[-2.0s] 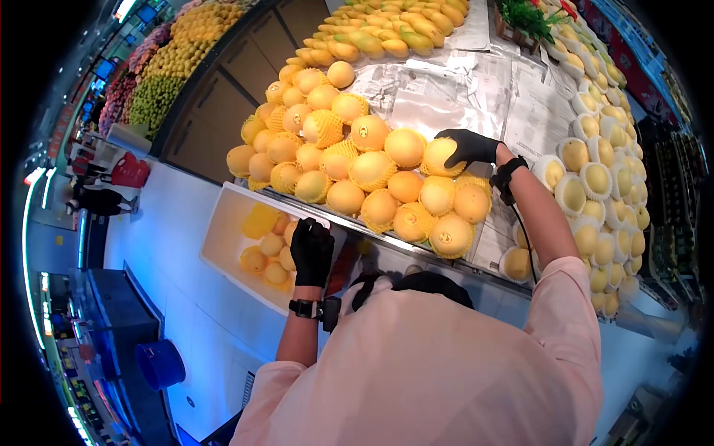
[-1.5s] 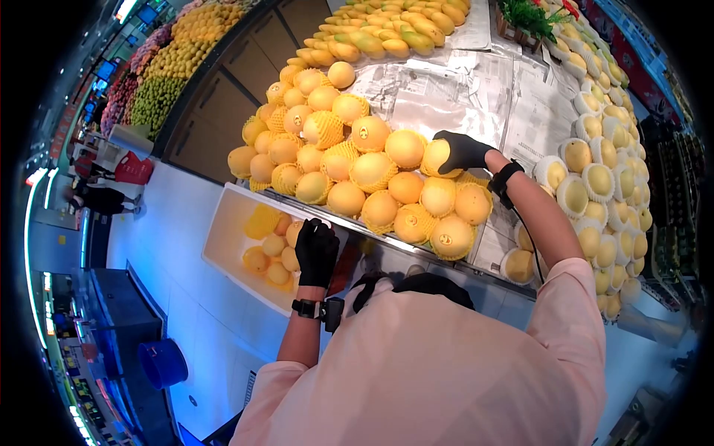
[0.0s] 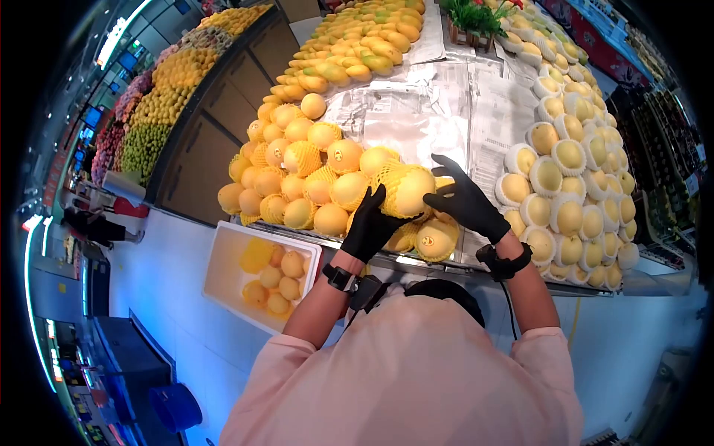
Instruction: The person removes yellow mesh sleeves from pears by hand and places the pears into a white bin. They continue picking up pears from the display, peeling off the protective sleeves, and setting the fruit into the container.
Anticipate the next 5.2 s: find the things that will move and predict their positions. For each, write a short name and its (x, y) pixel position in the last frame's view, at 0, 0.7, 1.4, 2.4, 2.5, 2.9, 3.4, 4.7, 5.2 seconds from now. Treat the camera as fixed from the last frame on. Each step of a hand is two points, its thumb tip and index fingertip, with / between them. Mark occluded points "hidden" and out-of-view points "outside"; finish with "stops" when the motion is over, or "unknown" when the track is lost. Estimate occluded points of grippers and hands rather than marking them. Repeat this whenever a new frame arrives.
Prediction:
pale yellow pear: (412, 191) (405, 195) (408, 199) (402, 204) (405, 203) (407, 205) (387, 221) (350, 229) (314, 238)
yellow mesh sleeve: (393, 191) (388, 192) (375, 190) (374, 193) (376, 194) (367, 199) (347, 215) (251, 264) (250, 265)
left hand: (387, 188)/(401, 178) (356, 189)/(379, 179) (364, 198)/(372, 183) (375, 200)/(378, 186) (368, 198)/(376, 186) (349, 200)/(369, 185) (315, 215)/(336, 202) (224, 283)/(233, 270) (267, 255)/(280, 251)
right hand: (427, 202)/(432, 161) (412, 203)/(422, 177) (417, 203)/(412, 185) (406, 231)/(412, 179) (405, 230)/(412, 178) (418, 218)/(414, 186) (395, 232)/(392, 197) (344, 248)/(347, 230) (310, 247)/(315, 225)

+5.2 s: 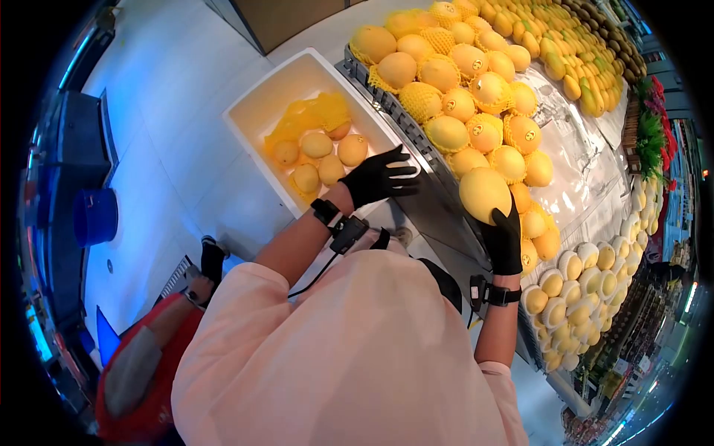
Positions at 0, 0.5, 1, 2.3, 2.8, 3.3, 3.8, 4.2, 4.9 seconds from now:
pale yellow pear: (485, 195) (440, 186) (329, 132) (321, 109) (319, 109) (319, 109) hidden hidden hidden
left hand: (396, 149)/(410, 156) (432, 169)/(443, 171) (328, 130)/(329, 121) (312, 104)/(315, 107) (307, 113)/(308, 116) (328, 122)/(322, 117) (378, 118)/(389, 119) (433, 131)/(439, 141) (496, 176)/(496, 191)
right hand: (494, 212)/(496, 186) (450, 201)/(461, 166) (468, 210)/(469, 191) (460, 197)/(455, 195) (472, 196)/(465, 192) (507, 222)/(503, 208) (551, 247)/(546, 233) (566, 262)/(563, 252) (560, 276)/(565, 267)

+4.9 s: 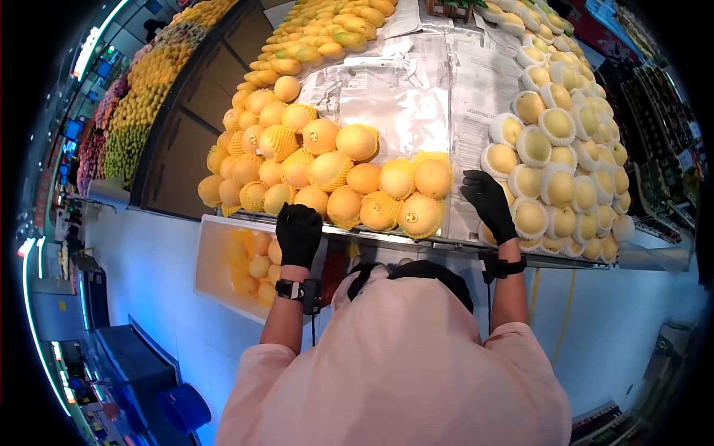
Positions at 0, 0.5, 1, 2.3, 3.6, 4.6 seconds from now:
yellow pear with brown blemish: (433, 178) (433, 178) (434, 173) (452, 158) (384, 185) (390, 163)
yellow mesh sleeve: (433, 158) (433, 158) (431, 156) (431, 159) (368, 189) (349, 167)
left hand: (286, 205)/(288, 216) (296, 212)/(298, 226) (296, 220)/(297, 231) (302, 200)/(311, 197) (357, 202)/(338, 153) (304, 174)/(336, 159)
right hand: (463, 190)/(465, 175) (440, 192)/(447, 161) (421, 190)/(419, 159) (456, 149)/(441, 134) (395, 182)/(388, 167) (398, 185)/(404, 140)

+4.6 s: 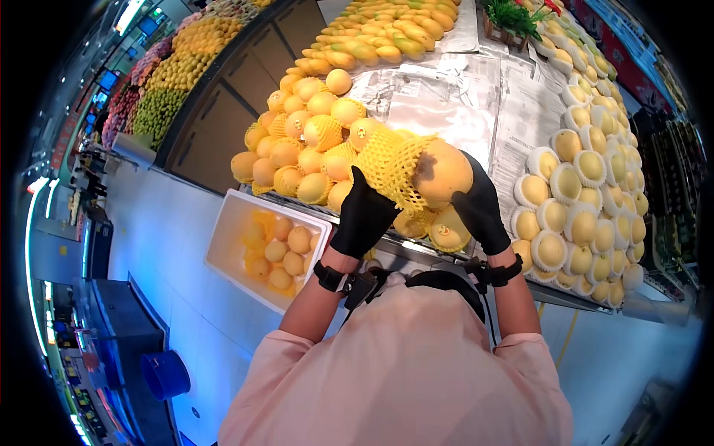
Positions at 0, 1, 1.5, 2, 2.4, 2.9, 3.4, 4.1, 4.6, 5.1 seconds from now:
yellow pear with brown blemish: (441, 174) (419, 184) (382, 184) (292, 212) (261, 229) (235, 244) (245, 250) stops
yellow mesh sleeve: (397, 169) (392, 173) (294, 176) (254, 216) (236, 232) (221, 254) (233, 256) (252, 250) stops
left hand: (358, 167)/(391, 160) (400, 197)/(392, 175) (310, 190)/(312, 182) (294, 215)/(293, 196) (259, 233)/(271, 222) (250, 244)/(238, 242) (249, 248)/(246, 247) (240, 250)/(253, 248) (263, 258)/(258, 256) (268, 245)/(271, 241)
right hand: (446, 196)/(457, 155) (406, 213)/(432, 164) (378, 214)/(392, 168) (307, 232)/(313, 191) (294, 251)/(293, 226) (314, 261)/(312, 249) (317, 260)/(317, 248) (315, 261)/(315, 250) (319, 259)/(320, 248) (345, 242)/(348, 234)

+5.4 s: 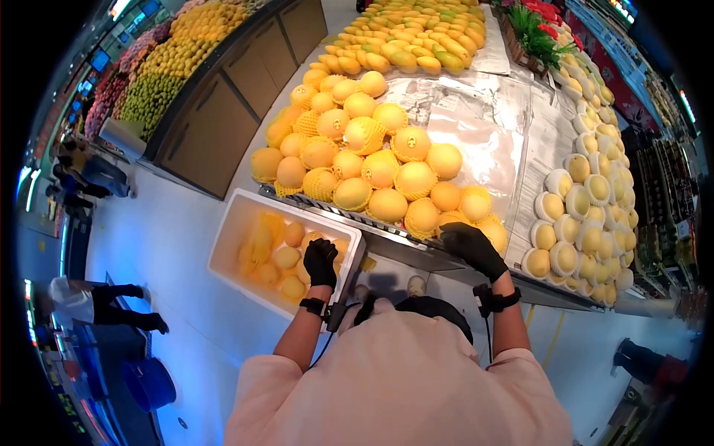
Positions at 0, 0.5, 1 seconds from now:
left hand: (312, 242)/(319, 246) (325, 225)/(333, 238) (355, 216)/(359, 230)
right hand: (447, 241)/(444, 234) (504, 229)/(502, 232) (519, 226)/(515, 225)

